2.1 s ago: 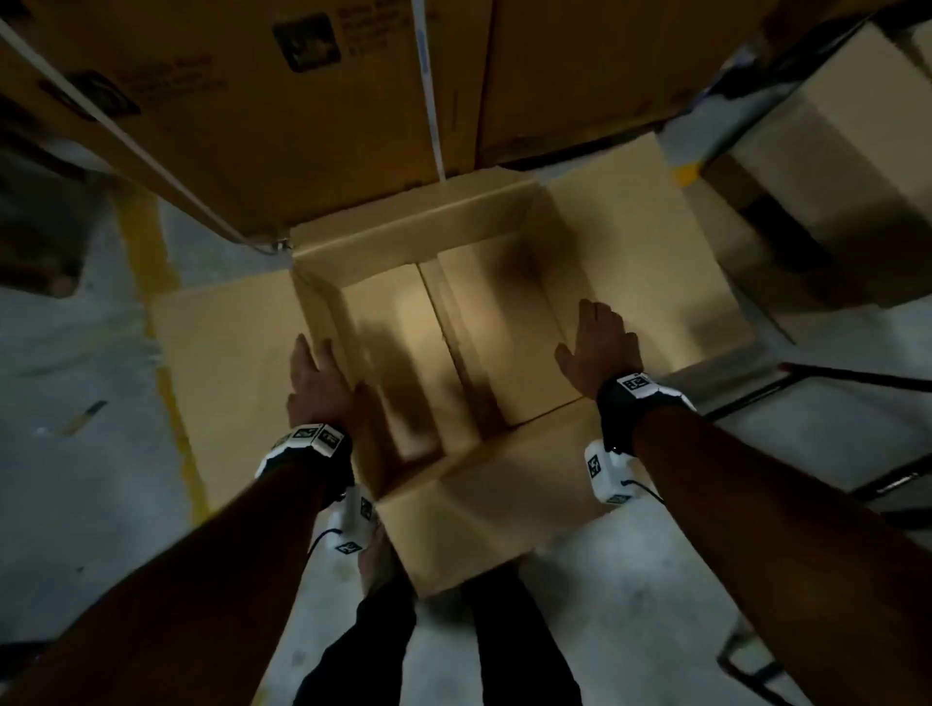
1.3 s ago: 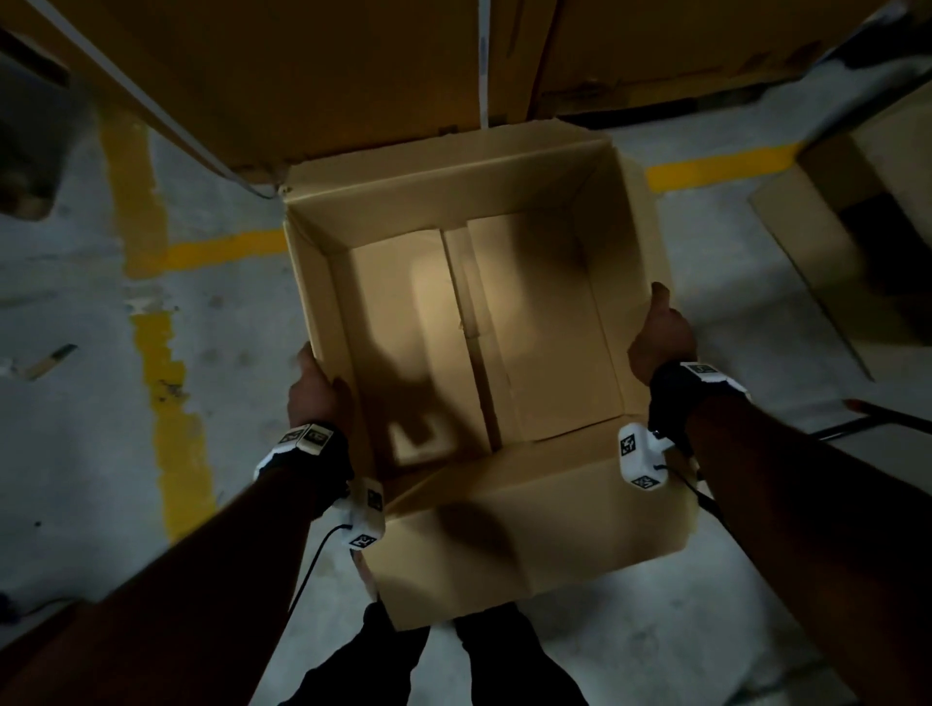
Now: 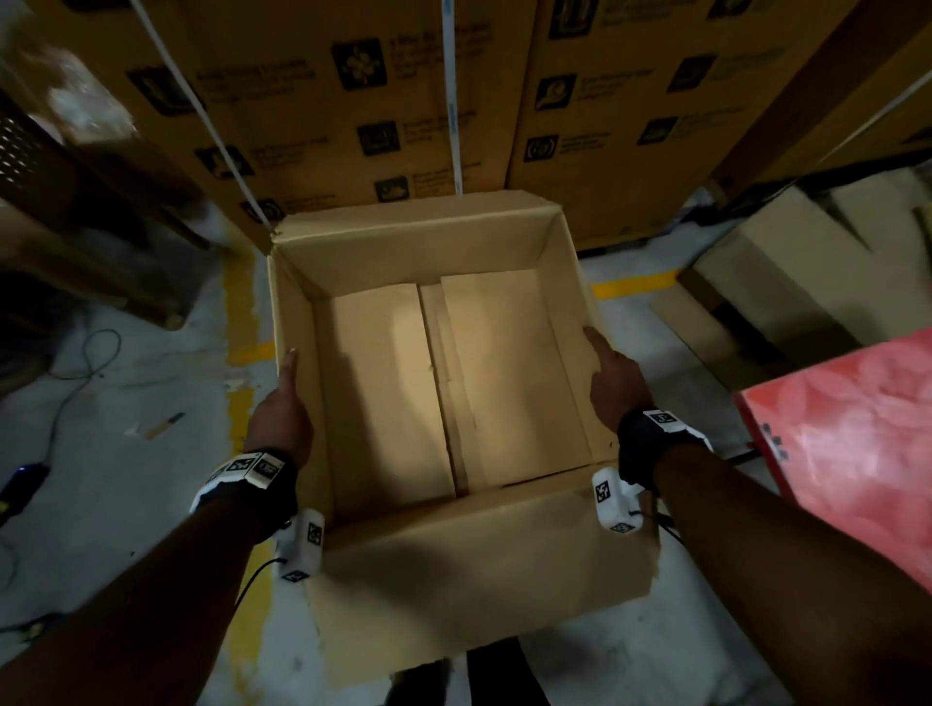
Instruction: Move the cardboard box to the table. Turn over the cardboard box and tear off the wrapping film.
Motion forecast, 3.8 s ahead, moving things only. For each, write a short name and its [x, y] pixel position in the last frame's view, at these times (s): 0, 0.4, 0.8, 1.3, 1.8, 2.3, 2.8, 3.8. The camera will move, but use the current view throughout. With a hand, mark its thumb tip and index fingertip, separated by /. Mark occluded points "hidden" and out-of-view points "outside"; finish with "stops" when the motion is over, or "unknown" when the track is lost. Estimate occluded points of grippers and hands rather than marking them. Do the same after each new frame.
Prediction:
brown cardboard box: [449, 400] [422, 448] [375, 535] outside outside outside outside outside
left hand: [289, 412]/[287, 347] [227, 430]/[205, 355] [78, 487]/[39, 379] outside outside outside outside outside
right hand: [607, 375]/[589, 323] [607, 415]/[612, 358] [670, 519]/[683, 438] outside unknown

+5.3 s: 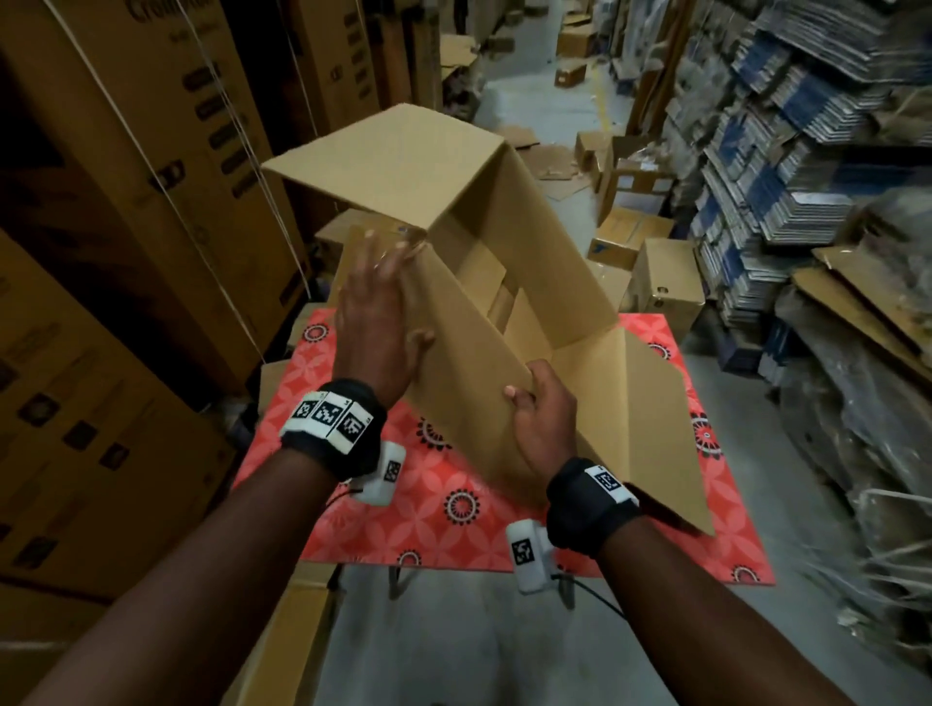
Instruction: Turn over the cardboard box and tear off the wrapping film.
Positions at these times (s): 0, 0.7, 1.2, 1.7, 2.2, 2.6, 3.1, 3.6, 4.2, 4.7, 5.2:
brown cardboard box: [492, 320] [476, 307] [530, 271] [586, 313] [500, 387] [466, 381] [457, 375] [471, 397] [487, 389] [478, 396] [498, 399]
clear plastic tape strip: hidden hidden [453, 161] [585, 248] [476, 342] [460, 351] [456, 349] [464, 357] [486, 362] [487, 380] [496, 372]
left hand: [427, 337]/[400, 253] [432, 284]/[408, 255] [516, 284]/[495, 179] [597, 373]/[634, 311] [514, 454]/[533, 397] [463, 477]/[468, 421] [379, 452]/[363, 409] [408, 480]/[389, 436] [425, 492]/[436, 451] [489, 494]/[503, 470] [514, 508]/[521, 462]
right hand: [512, 388]/[513, 380] [545, 337]/[549, 317] [540, 341]/[541, 334] [561, 410]/[546, 405] [528, 484]/[503, 482] [549, 451]/[529, 458] [528, 441]/[585, 410] [542, 438]/[547, 407] [465, 532]/[480, 452] [583, 500]/[552, 459] [642, 486]/[620, 455]

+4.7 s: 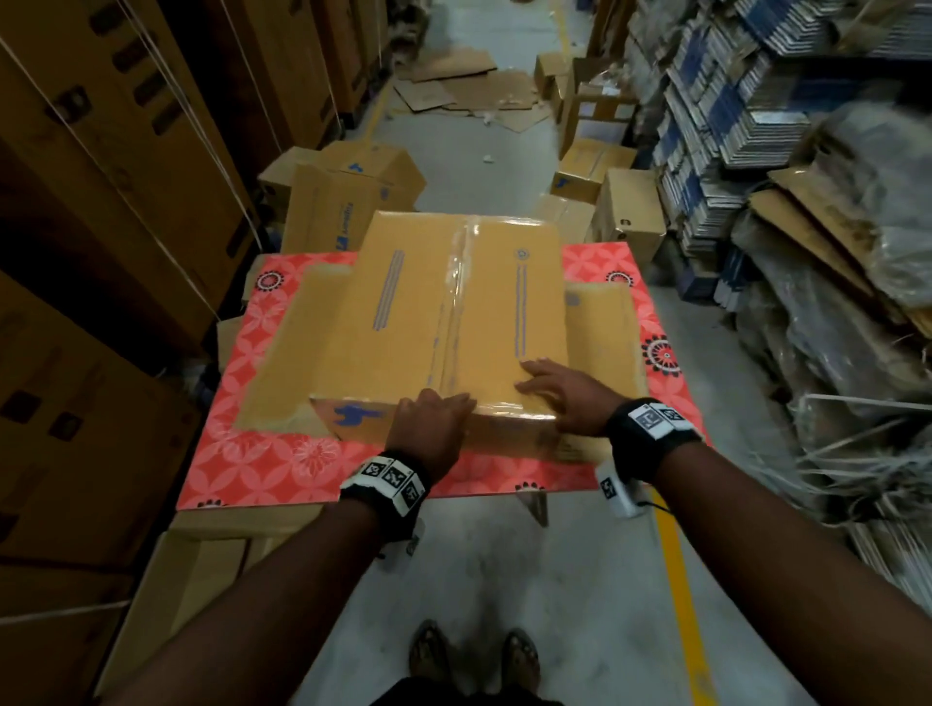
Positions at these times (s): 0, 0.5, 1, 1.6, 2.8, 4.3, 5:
brown cardboard box: [444, 328] [464, 330] [473, 329] [476, 332] [462, 331] stops
left hand: [461, 421]/[473, 399] [487, 433]/[490, 390] [489, 422]/[485, 391] [484, 421]/[485, 390] [475, 421]/[486, 396] [499, 414]/[496, 397] [463, 425]/[470, 389]
right hand: [552, 420]/[521, 385] [606, 403]/[585, 376] [615, 405]/[608, 394] [581, 406]/[579, 406] [586, 387]/[589, 395] [534, 416]/[525, 400] [528, 416]/[525, 399]

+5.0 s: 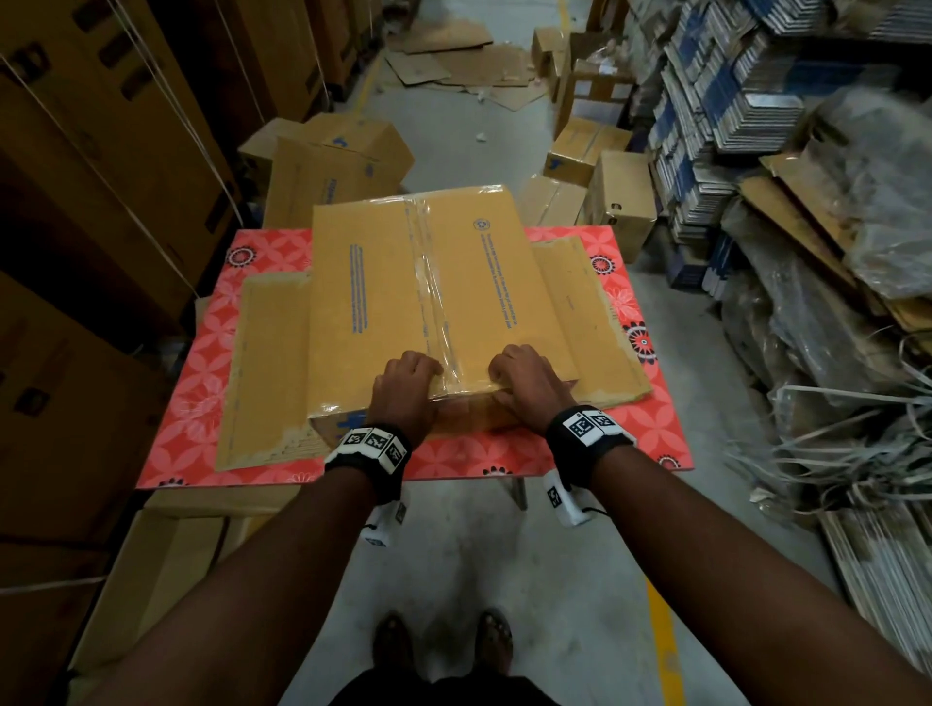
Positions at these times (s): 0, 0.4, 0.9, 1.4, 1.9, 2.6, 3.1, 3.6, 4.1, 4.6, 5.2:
clear plastic tape strip: [433, 294] [433, 294] [433, 294] [433, 294] [433, 294] [433, 294] [433, 294] [442, 302] [440, 304] [448, 320] [394, 299]
left hand: [430, 408]/[438, 372] [434, 410]/[424, 360] [436, 410]/[425, 361] [440, 405]/[427, 361] [444, 408]/[426, 363] [447, 408]/[427, 364] [449, 406]/[429, 364] [450, 403]/[428, 363] [484, 403]/[484, 363] [478, 391]/[473, 392] [373, 372]/[356, 356]
right hand: [496, 401]/[494, 383] [504, 392]/[499, 391] [505, 396]/[497, 385] [502, 392]/[495, 380] [516, 391]/[520, 381] [562, 388]/[564, 389] [556, 397]/[568, 385] [566, 395]/[567, 396] [523, 398]/[532, 398] [533, 360]/[544, 365] [488, 379]/[499, 360]

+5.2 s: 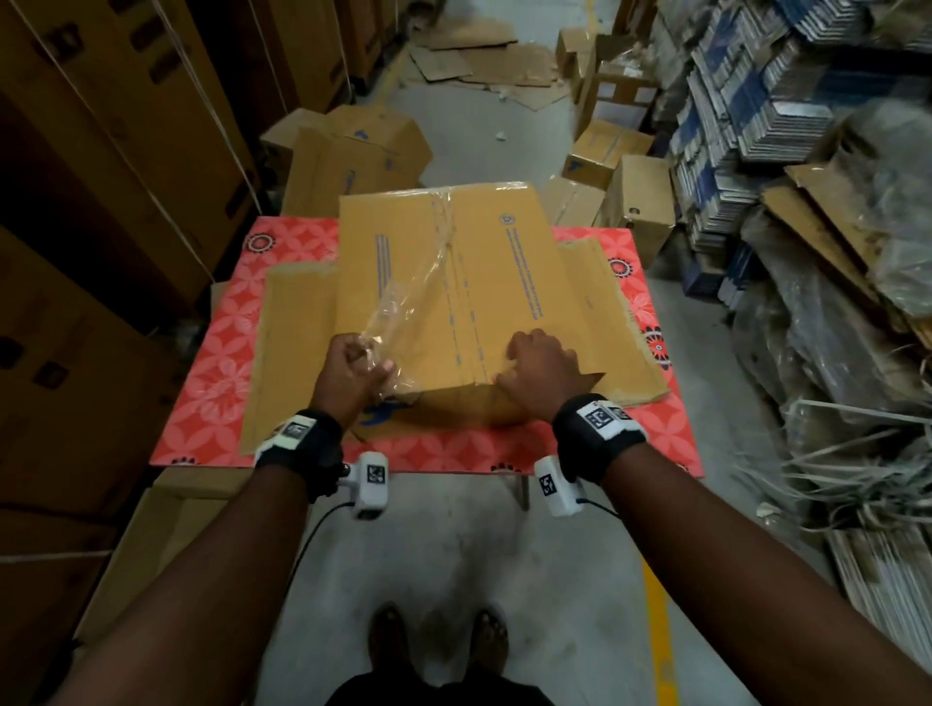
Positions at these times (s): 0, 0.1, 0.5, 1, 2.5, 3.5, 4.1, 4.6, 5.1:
clear plastic tape strip: [411, 291] [411, 292] [376, 294] [417, 304] [362, 299] [365, 296] [396, 293] [396, 277] [407, 284]
left hand: [388, 361]/[372, 344] [392, 378]/[370, 338] [322, 362]/[287, 333] [403, 403]/[384, 377] [298, 417]/[306, 412] [283, 367]/[273, 388] [386, 435]/[390, 416] [392, 365]/[403, 303] [410, 334]/[415, 309]
right hand: [501, 375]/[513, 357] [458, 393]/[457, 369] [452, 388]/[436, 380] [419, 390]/[405, 377] [394, 388]/[391, 367] [361, 414]/[364, 405] [504, 373]/[499, 345] [478, 362]/[466, 336] [505, 368]/[485, 342]

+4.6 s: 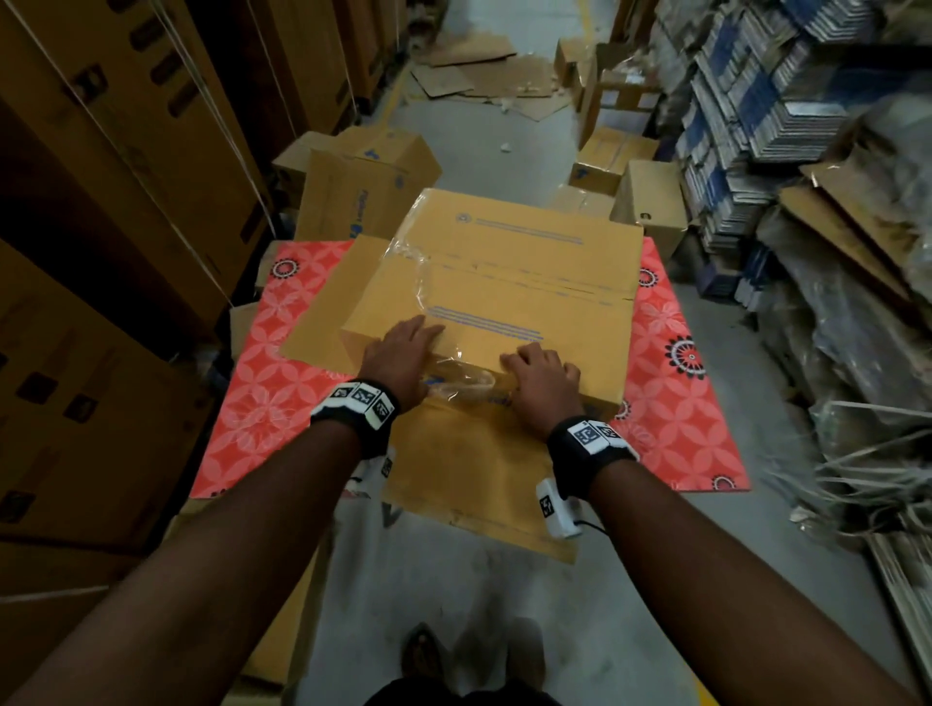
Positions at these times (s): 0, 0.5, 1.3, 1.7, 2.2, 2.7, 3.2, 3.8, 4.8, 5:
brown cardboard box: [495, 320] [501, 313] [515, 316] [520, 311] [479, 295] [464, 289] [455, 293] [464, 293] stops
clear plastic tape strip: [422, 298] [433, 301] [491, 361] [489, 365] [490, 344] [461, 338] [502, 336] [499, 323] [491, 332] [493, 330]
left hand: [430, 390]/[438, 327] [445, 358]/[450, 332] [462, 362]/[470, 333] [452, 359]/[447, 358] [441, 373]/[451, 327] [382, 366]/[385, 323] [434, 369]/[434, 352] [402, 372]/[407, 351] [347, 372]/[359, 370] [353, 373]/[361, 369]
right hand: [517, 383]/[503, 357] [545, 388]/[522, 362] [563, 358]/[557, 360] [538, 385]/[543, 362] [559, 344]/[549, 328] [475, 411]/[488, 343] [486, 370]/[486, 327] [464, 361]/[460, 356] [457, 366]/[465, 355] [451, 369]/[468, 360]

